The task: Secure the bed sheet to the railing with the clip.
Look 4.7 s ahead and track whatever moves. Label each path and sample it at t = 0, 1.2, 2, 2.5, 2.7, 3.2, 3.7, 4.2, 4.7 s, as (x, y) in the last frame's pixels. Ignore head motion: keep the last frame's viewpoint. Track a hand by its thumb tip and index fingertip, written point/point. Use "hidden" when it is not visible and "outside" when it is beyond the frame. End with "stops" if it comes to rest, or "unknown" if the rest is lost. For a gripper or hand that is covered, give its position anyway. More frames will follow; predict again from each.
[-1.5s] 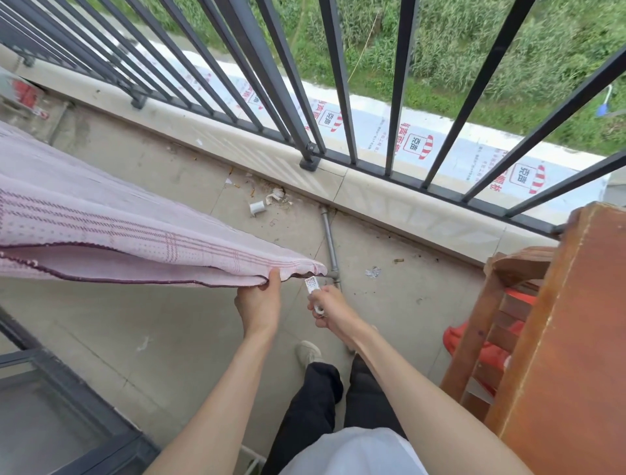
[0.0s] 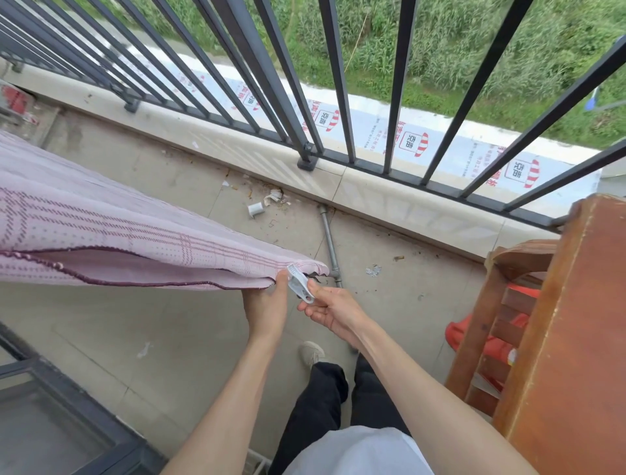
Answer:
light grey plastic clip: (299, 284) (302, 298) (302, 298) (302, 298) (302, 298) hidden hidden hidden hidden
light grey plastic clip: hidden outside outside (204, 431) outside outside outside outside outside
light grey plastic clip: hidden hidden outside (300, 444) (96, 355) outside outside outside outside
left hand: (282, 270)/(273, 259) outside outside (205, 420)/(212, 412) (10, 379)/(17, 379) outside outside outside outside
right hand: (305, 281)/(298, 296) outside outside (291, 457)/(303, 434) (87, 364)/(102, 349) outside outside outside outside

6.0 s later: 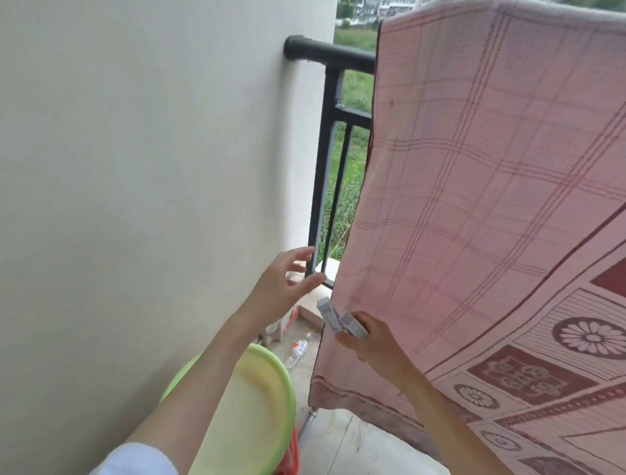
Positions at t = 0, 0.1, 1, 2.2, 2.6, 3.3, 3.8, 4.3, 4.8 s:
light grey plastic clip: (330, 314) (346, 307) (335, 259) (350, 216) (341, 209) stops
light grey plastic clip: (354, 326) (369, 318) (336, 278) hidden (312, 301) (349, 339) (327, 338) (331, 352) (316, 352)
left hand: (323, 274)/(318, 249) (353, 249)/(342, 214) (362, 205)/(368, 200) (357, 190)/(349, 192) (323, 215)/(330, 217) (341, 299)/(341, 301) (348, 300)/(336, 293) (337, 318)/(333, 313) (332, 321)/(334, 318)
right hand: (333, 335)/(335, 327) (348, 323)/(349, 315) (317, 271)/(315, 265) (322, 211)/(342, 206) (318, 278)/(313, 283) (337, 333)/(340, 328) (321, 328)/(328, 330) (322, 348)/(326, 350) (319, 343)/(310, 348)

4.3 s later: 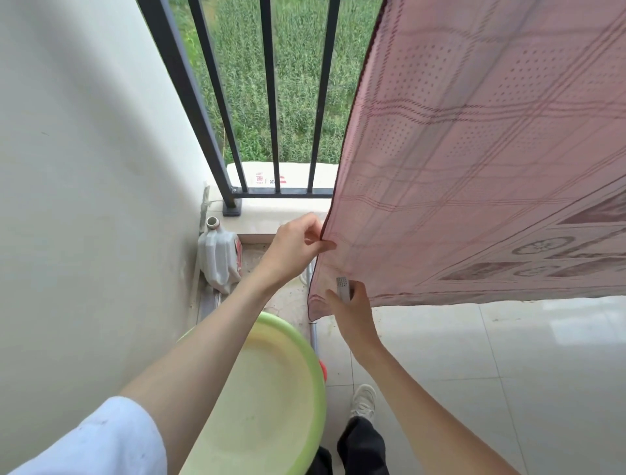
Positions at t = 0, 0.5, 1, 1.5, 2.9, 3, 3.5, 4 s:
light grey plastic clip: (343, 289) (322, 301) (313, 288) (310, 283) (318, 269) (314, 270) hidden hidden
left hand: (333, 245)/(323, 242) (325, 253)/(324, 247) (325, 245)/(319, 251) (328, 242)/(317, 253) (317, 266)/(316, 266) (311, 281)/(304, 265) outside/(609, 184) unknown
right hand: (329, 293)/(335, 291) (320, 287)/(311, 300) (306, 301)/(303, 297) (301, 301)/(295, 298) (344, 294)/(331, 291) (365, 299)/(355, 294) outside unknown

